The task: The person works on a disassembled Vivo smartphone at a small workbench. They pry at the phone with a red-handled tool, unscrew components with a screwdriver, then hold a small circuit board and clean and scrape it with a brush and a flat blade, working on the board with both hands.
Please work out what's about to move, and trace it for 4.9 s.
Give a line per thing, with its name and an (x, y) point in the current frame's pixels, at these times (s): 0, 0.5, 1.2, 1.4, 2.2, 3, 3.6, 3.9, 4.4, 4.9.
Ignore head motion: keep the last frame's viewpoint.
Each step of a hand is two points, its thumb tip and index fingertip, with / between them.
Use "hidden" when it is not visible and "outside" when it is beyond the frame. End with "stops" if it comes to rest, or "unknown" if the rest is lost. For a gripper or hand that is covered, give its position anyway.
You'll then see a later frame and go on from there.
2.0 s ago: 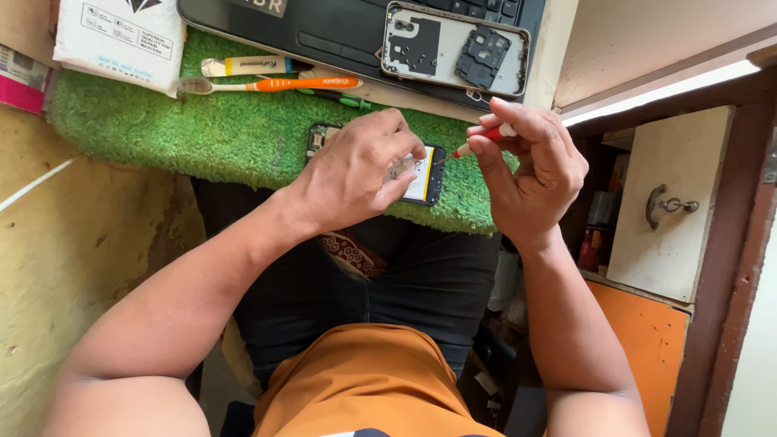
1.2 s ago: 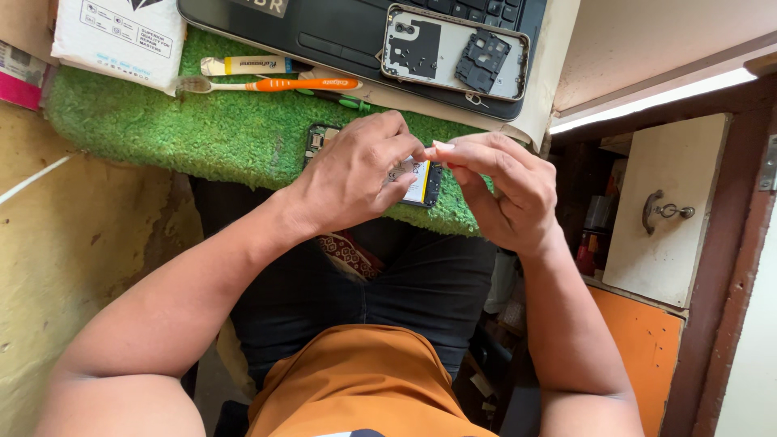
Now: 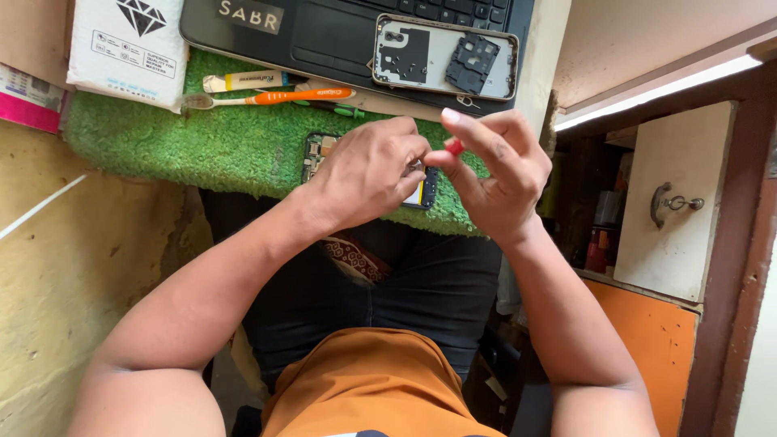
red and white precision screwdriver: (452, 146) (635, 256) outside outside outside outside outside outside outside outside
left hand: (424, 173)/(418, 163) (543, 244)/(533, 240) (614, 397)/(614, 390) outside/(650, 423) outside outside outside outside outside outside
right hand: (428, 154)/(445, 110) (591, 252)/(643, 223) outside outside outside outside unknown

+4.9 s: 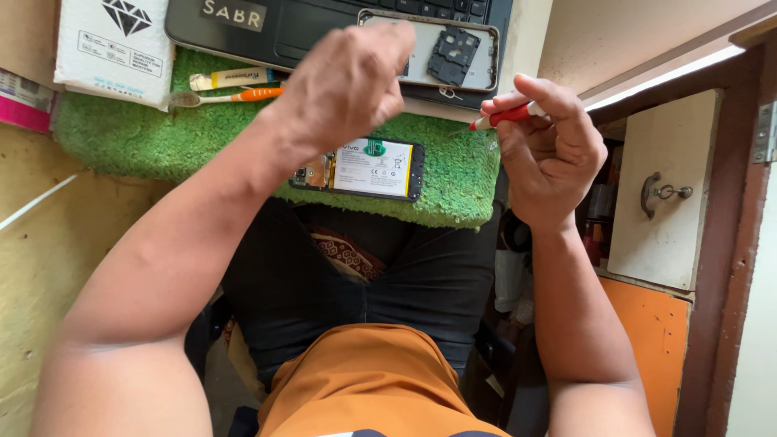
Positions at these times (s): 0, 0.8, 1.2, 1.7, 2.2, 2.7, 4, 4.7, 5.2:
red and white precision screwdriver: (505, 115) (424, 116) (369, 150) (354, 158) (340, 167) (349, 160) (355, 148) (358, 168) (396, 147)
left hand: (382, 72)/(386, 71) (361, 120)/(353, 109) (339, 215)/(336, 141) (339, 210)/(338, 143) (336, 210)/(337, 142) (320, 206)/(329, 139) (348, 180)/(344, 169) (349, 186)/(349, 171) (356, 168)/(355, 168)
right hand: (506, 120)/(521, 85) (423, 120)/(426, 77) (367, 148)/(361, 108) (348, 175)/(317, 159) (345, 166)/(324, 143) (345, 167)/(344, 126) (347, 153)/(346, 118) (355, 177)/(351, 146) (395, 150)/(407, 118)

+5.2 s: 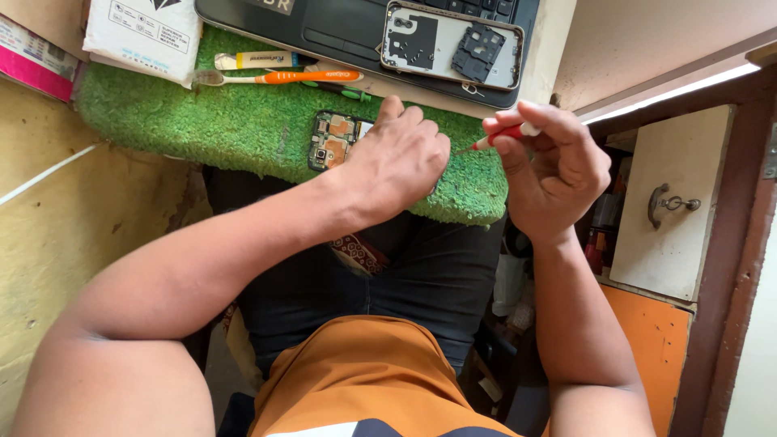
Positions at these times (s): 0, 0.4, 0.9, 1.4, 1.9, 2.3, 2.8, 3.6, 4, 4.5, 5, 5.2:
red and white precision screwdriver: (503, 135) (526, 125) (515, 129) (491, 135) (497, 131) (493, 133) (479, 134) (455, 155) (450, 148) (463, 146) (463, 146) (458, 152)
left hand: (427, 157)/(426, 157) (432, 87)/(423, 79) (406, 46)/(412, 47) (379, 96)/(371, 102) (400, 46)/(393, 52) (417, 122)/(401, 114) (408, 193)/(413, 133) (407, 189)/(416, 133) (410, 188)/(430, 144) (411, 189)/(435, 143) (427, 187)/(431, 153) (429, 189)/(432, 157)
right hand: (499, 138)/(523, 105) (525, 128)/(551, 101) (510, 132)/(532, 99) (488, 134)/(505, 100) (492, 132)/(510, 97) (485, 134)/(506, 99) (469, 135)/(492, 100) (456, 151)/(452, 133) (445, 149)/(444, 125) (450, 148)/(455, 115) (454, 151)/(458, 114) (455, 159)/(453, 119)

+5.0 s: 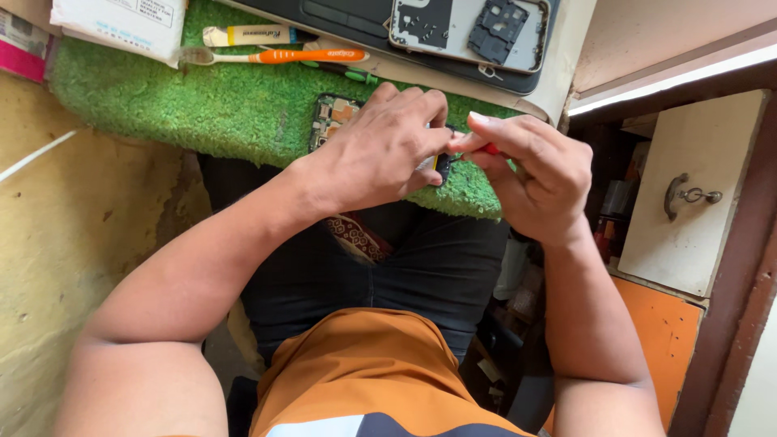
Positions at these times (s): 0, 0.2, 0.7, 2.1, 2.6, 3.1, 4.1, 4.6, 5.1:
red and white precision screwdriver: (484, 148) (479, 154) (481, 153) (491, 141) (569, 123) (548, 134) (481, 158) (473, 177) (468, 180)
left hand: (440, 186)/(445, 149) (441, 189)/(446, 155) (440, 187)/(440, 157) (447, 158)/(443, 155) (454, 108)/(453, 104) (437, 39)/(425, 39) (406, 189)/(405, 152) (409, 186)/(408, 152) (413, 183)/(412, 151)
right hand: (473, 152)/(480, 113) (473, 161)/(475, 119) (455, 163)/(476, 121) (471, 144)/(499, 104) (561, 124)/(612, 86) (537, 135)/(575, 92) (459, 160)/(482, 120) (454, 180)/(468, 150) (454, 181)/(464, 155)

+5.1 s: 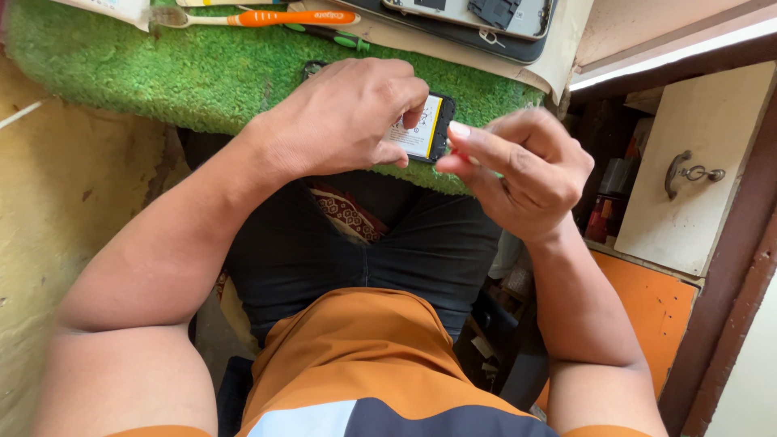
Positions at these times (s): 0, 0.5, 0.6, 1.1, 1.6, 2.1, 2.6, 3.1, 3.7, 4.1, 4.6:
red and white precision screwdriver: (460, 154) (464, 144) (469, 149) (460, 156) (464, 155) (509, 131) (574, 89) (511, 147) (506, 152) (499, 153) (491, 158)
left hand: (402, 159)/(400, 122) (412, 156)/(408, 132) (425, 156)/(420, 133) (430, 157)/(434, 143) (435, 159)/(433, 146) (436, 153)/(435, 147) (426, 12)/(420, 10) outside (430, 179)/(435, 77) (429, 172)/(433, 76) (432, 170)/(454, 81)
right hand: (445, 156)/(457, 126) (449, 147)/(461, 113) (462, 150)/(463, 120) (459, 162)/(461, 132) (458, 159)/(462, 128) (491, 137)/(528, 102) (568, 83)/(604, 53) (508, 159)/(492, 117) (508, 161)/(478, 138) (497, 164)/(466, 143) (475, 157)/(460, 143)

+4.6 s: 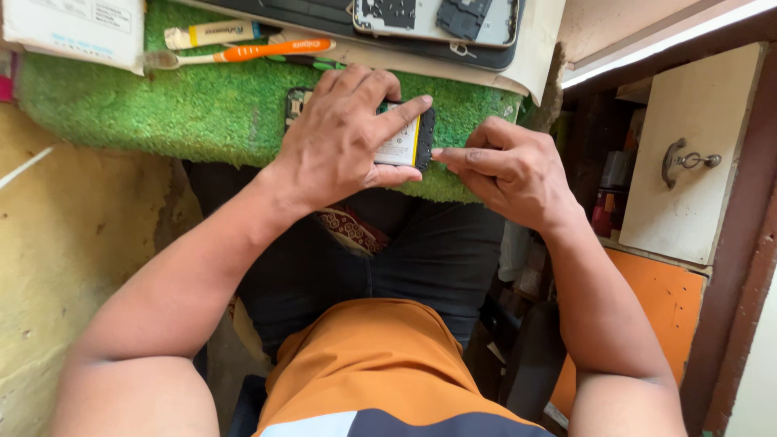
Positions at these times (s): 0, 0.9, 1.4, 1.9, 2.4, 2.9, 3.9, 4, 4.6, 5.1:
red and white precision screwdriver: (467, 165) (468, 166) (470, 165) (471, 164) (476, 134) (469, 136) (512, 109) (514, 112) (506, 108) (539, 11)
small black phone speaker cover: (425, 138) (425, 138) (425, 138) (425, 138) (425, 138) (425, 138) (423, 132) (430, 136) (447, 137) (466, 14)
left hand: (414, 180)/(424, 99) (416, 185)/(426, 102) (421, 178)/(432, 110) (420, 174)/(429, 113) (416, 175)/(425, 104) (417, 175)/(427, 104) (406, 153)/(408, 146) (403, 163)/(412, 155) (410, 135)/(432, 121) (397, 184)/(404, 104)
right hand: (454, 165)/(436, 155) (456, 165)/(439, 155) (458, 164)/(440, 154) (459, 164)/(443, 153) (468, 132)/(457, 117) (459, 133)/(446, 118) (495, 110)/(496, 93) (493, 112)/(495, 95) (472, 123)/(474, 117) (502, 6)/outside

